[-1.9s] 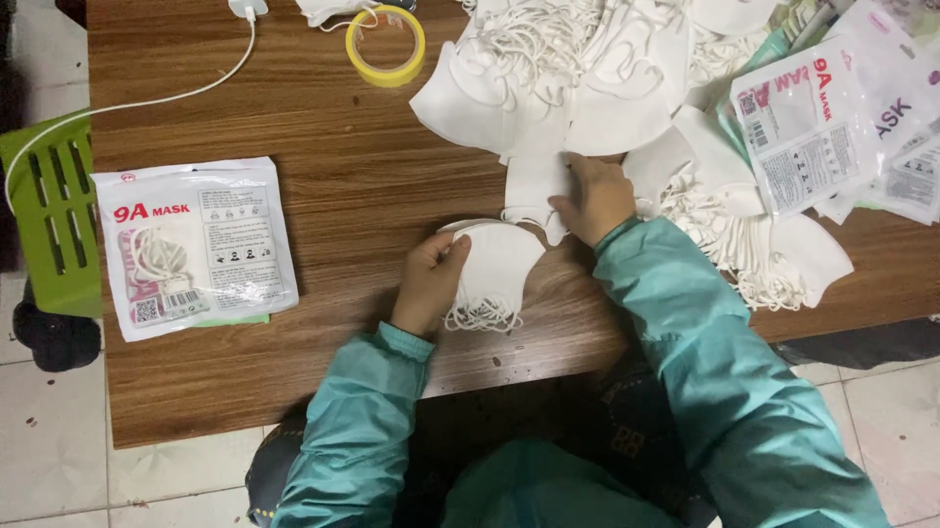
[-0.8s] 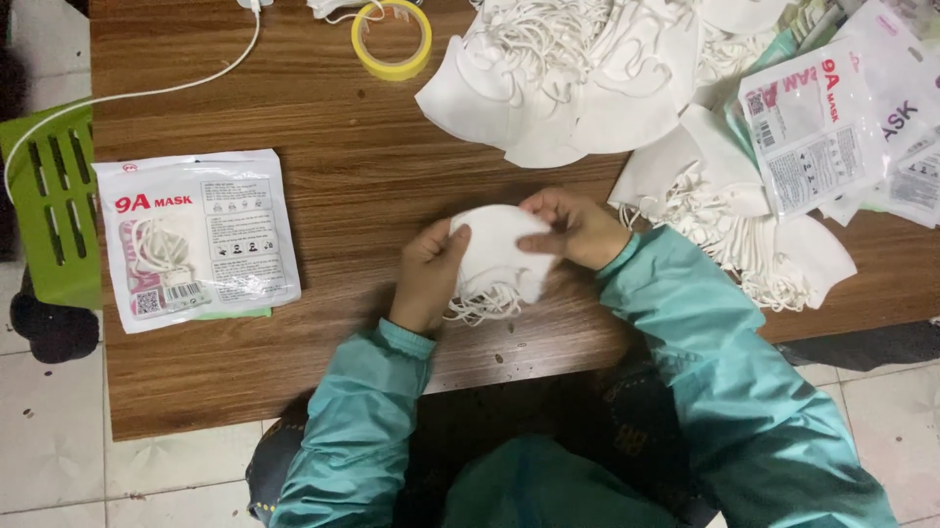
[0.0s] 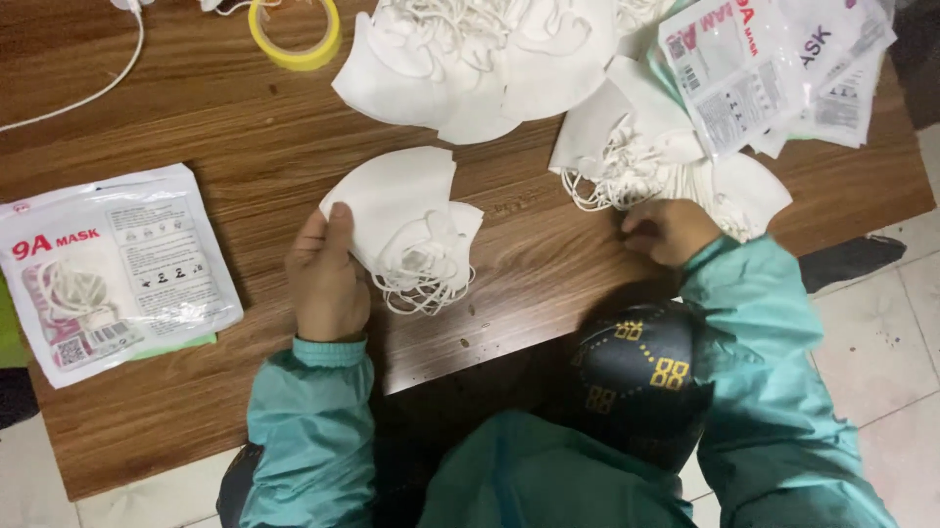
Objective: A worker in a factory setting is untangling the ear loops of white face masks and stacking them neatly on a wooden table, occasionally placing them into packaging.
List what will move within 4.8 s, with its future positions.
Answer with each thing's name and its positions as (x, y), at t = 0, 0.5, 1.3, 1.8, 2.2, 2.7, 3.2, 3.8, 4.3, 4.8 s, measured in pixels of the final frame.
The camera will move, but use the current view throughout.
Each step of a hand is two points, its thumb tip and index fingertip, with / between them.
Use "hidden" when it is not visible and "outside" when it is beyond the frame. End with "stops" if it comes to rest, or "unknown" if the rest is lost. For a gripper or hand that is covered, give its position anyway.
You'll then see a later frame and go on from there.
small stack of white masks: (445, 249) (445, 249) (445, 249) (420, 265) (444, 228) (485, 183) (474, 183) stops
white face mask: (394, 202) (398, 209) (398, 216) (328, 203) (330, 206) (408, 231) (417, 237) (410, 236) (400, 243) hidden
white face mask: hidden hidden hidden hidden hidden hidden (500, 170) (505, 164) (468, 238) (449, 256)
left hand: (341, 199)/(346, 190) (342, 201)/(348, 194) (345, 215)/(356, 200) (267, 213)/(273, 199) (273, 211)/(278, 194) (357, 218)/(365, 210) (371, 223)/(377, 216) (368, 220)/(374, 214) (383, 225)/(391, 216) (410, 230)/(415, 219)
right hand: (623, 243)/(622, 227) (619, 225)/(621, 217) (548, 482)/(537, 479) (411, 255)/(398, 236) (430, 272)/(416, 243) (498, 169)/(494, 138) (501, 181)/(504, 129) (525, 134)/(525, 126) (467, 203)/(471, 194) (443, 226)/(449, 218)

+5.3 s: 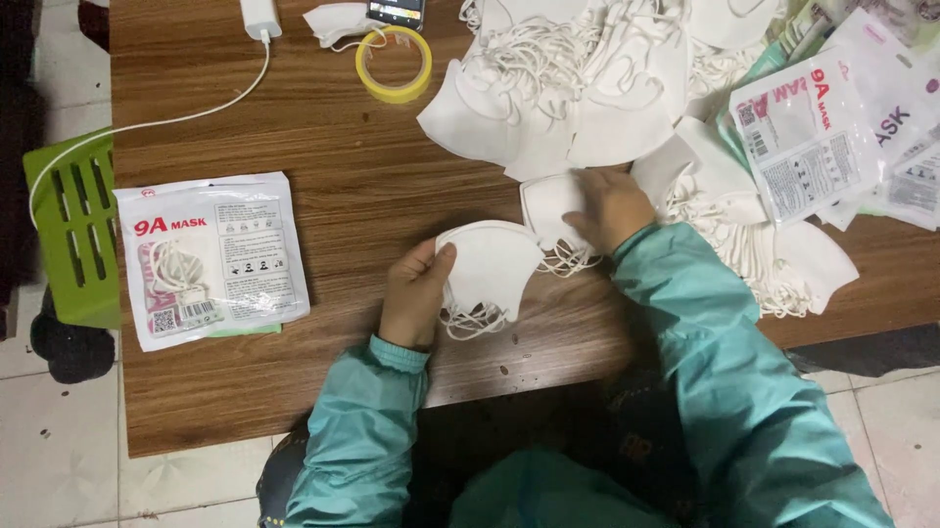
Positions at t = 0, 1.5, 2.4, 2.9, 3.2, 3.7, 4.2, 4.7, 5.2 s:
white face mask: (489, 265) (468, 262) hidden hidden hidden hidden hidden hidden hidden
white face mask: (555, 210) (541, 231) (500, 274) (479, 260) (483, 264) (470, 259) hidden hidden hidden
white face mask: hidden hidden (564, 210) (564, 210) (564, 210) (558, 213) (507, 276) (494, 270) (491, 269)
left hand: (452, 245)/(459, 237) (443, 242)/(448, 233) (461, 249)/(461, 242) (440, 243)/(442, 233) (445, 243)/(447, 234) (439, 238)/(439, 229) (470, 251)/(470, 239) (459, 249)/(461, 239) (456, 247)/(456, 240)
right hand: (568, 218)/(574, 172) (553, 214)/(560, 203) (509, 245)/(511, 233) (566, 218)/(570, 174) (565, 218)/(568, 173) (574, 189)/(571, 180) (513, 248)/(512, 245) (559, 213)/(566, 175) (566, 206)/(568, 186)

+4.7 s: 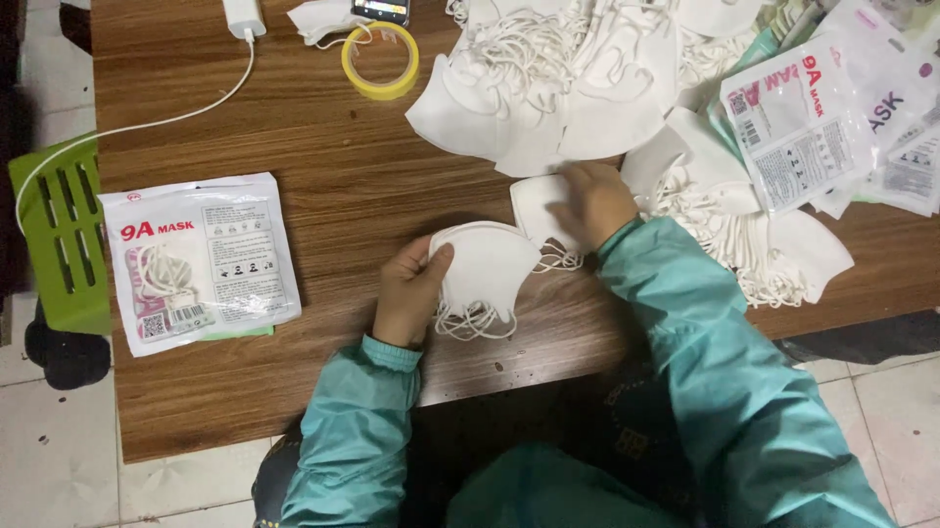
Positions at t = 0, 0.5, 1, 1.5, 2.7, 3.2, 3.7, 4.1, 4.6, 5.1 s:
white face mask: (485, 265) (482, 265) (457, 265) hidden hidden hidden hidden hidden hidden hidden
white face mask: (546, 208) (548, 213) (526, 257) (498, 274) (470, 262) hidden hidden hidden hidden hidden
white face mask: hidden hidden hidden (559, 196) (547, 220) (499, 268) (497, 267) (495, 267) (475, 256) hidden
white face mask: hidden hidden hidden hidden hidden (554, 201) (554, 201) (554, 201) (544, 207) (511, 257)
left hand: (451, 245)/(453, 235) (447, 243)/(448, 236) (445, 241)/(446, 232) (464, 248)/(462, 238) (447, 242)/(448, 232) (457, 243)/(459, 236) (468, 262)/(443, 212) (462, 261)/(473, 252) (450, 253)/(452, 240) (443, 232)/(464, 239)
right hand: (552, 206)/(558, 167) (559, 199)/(560, 178) (523, 228)/(527, 221) (499, 246)/(504, 236) (556, 197)/(563, 184) (512, 245)/(514, 236) (506, 232)/(507, 222) (562, 207)/(570, 168) (555, 192)/(559, 190) (517, 242)/(521, 240)

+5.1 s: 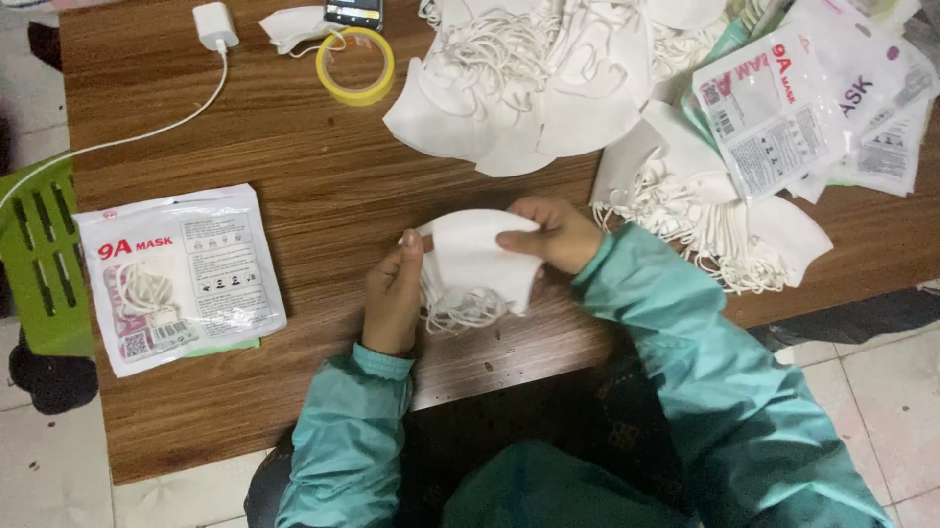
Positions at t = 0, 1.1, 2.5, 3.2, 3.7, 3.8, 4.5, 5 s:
white face mask: (485, 255) (492, 267) (464, 281) (385, 277) (435, 284) (442, 285) (450, 287) (448, 291)
thick bundle of white masks: (464, 104) (464, 104) (464, 104) (459, 112) (551, 140) (555, 147) (556, 138) (585, 99)
left hand: (421, 234)/(444, 240) (438, 251)/(432, 254) (443, 261)/(446, 260) (401, 260)/(412, 264) (420, 267)/(424, 268) (423, 267)/(426, 269) stops
right hand: (497, 241)/(501, 238) (710, 284)/(717, 279) (521, 197)/(519, 180) (456, 124)/(480, 60) (563, 193)/(552, 173) (577, 242)/(559, 223) (506, 175)/(516, 109) (595, 109)/(657, 54)

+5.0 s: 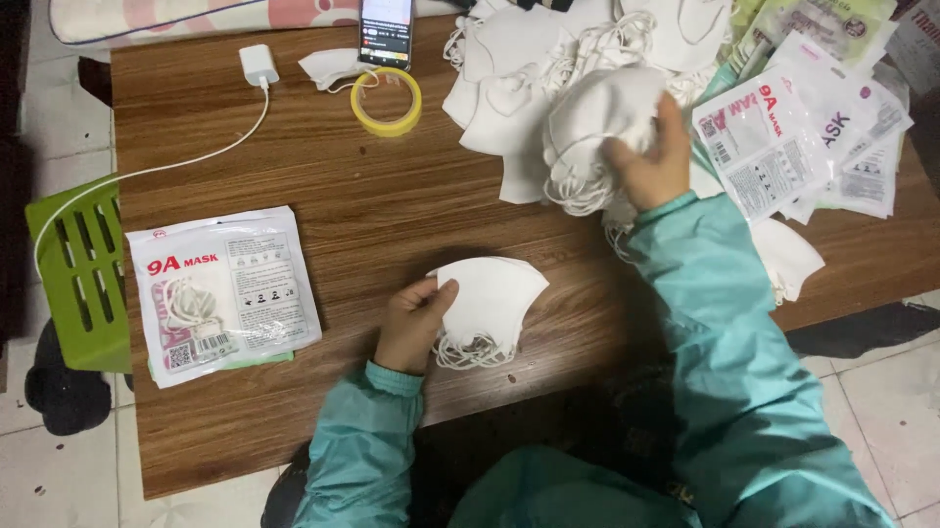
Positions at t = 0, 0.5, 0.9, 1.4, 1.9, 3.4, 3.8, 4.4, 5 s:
thick bundle of white masks: (602, 129) (556, 185) (548, 181) stops
white face mask: hidden hidden (569, 184) (573, 186) (538, 271) (494, 284) hidden hidden hidden
white face mask: hidden hidden hidden hidden (567, 178) (554, 200) (511, 295) (500, 286) (498, 288)
left hand: (455, 284)/(458, 283) (471, 278)/(468, 279) (464, 277)/(464, 274) (458, 274)/(461, 265) (445, 271)/(455, 263) (446, 265)/(460, 261) (458, 271)/(469, 264) stops
right hand: (609, 138)/(663, 91) (568, 180)/(579, 137) (563, 197)/(572, 151) (592, 169)/(590, 163) (536, 234)/(535, 227) (568, 179)/(568, 175) (501, 269)/(501, 260) (530, 212)/(534, 196) (570, 194)/(572, 171)

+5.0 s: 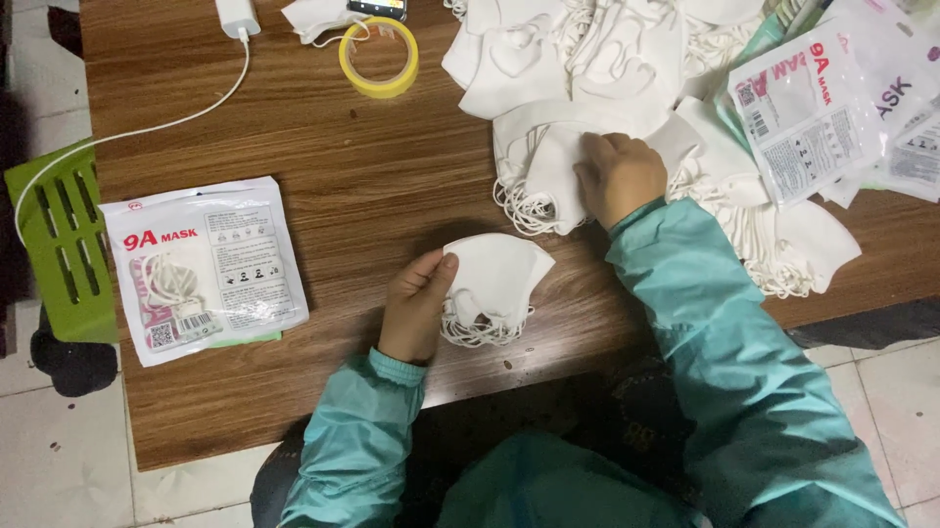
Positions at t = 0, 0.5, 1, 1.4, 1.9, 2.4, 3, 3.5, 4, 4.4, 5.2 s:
white face mask: (496, 274) (496, 275) (496, 277) (498, 275) (497, 275) (477, 275) hidden hidden hidden hidden hidden
white face mask: (567, 170) (567, 170) (567, 170) (564, 173) (563, 177) (542, 245) (507, 288) (507, 287) (494, 279) (466, 280) hidden
white face mask: hidden hidden hidden hidden hidden hidden (567, 167) (559, 170) (559, 179) (529, 268) (504, 294)
right hand: (582, 168)/(585, 142) (590, 160)/(591, 145) (577, 165)/(591, 138) (585, 161)/(591, 143) (591, 151)/(593, 144) (561, 187)/(562, 180) (503, 245)/(502, 240) (563, 178)/(587, 130) (571, 163)/(588, 150) (524, 233)/(523, 208) (507, 262)/(514, 273)

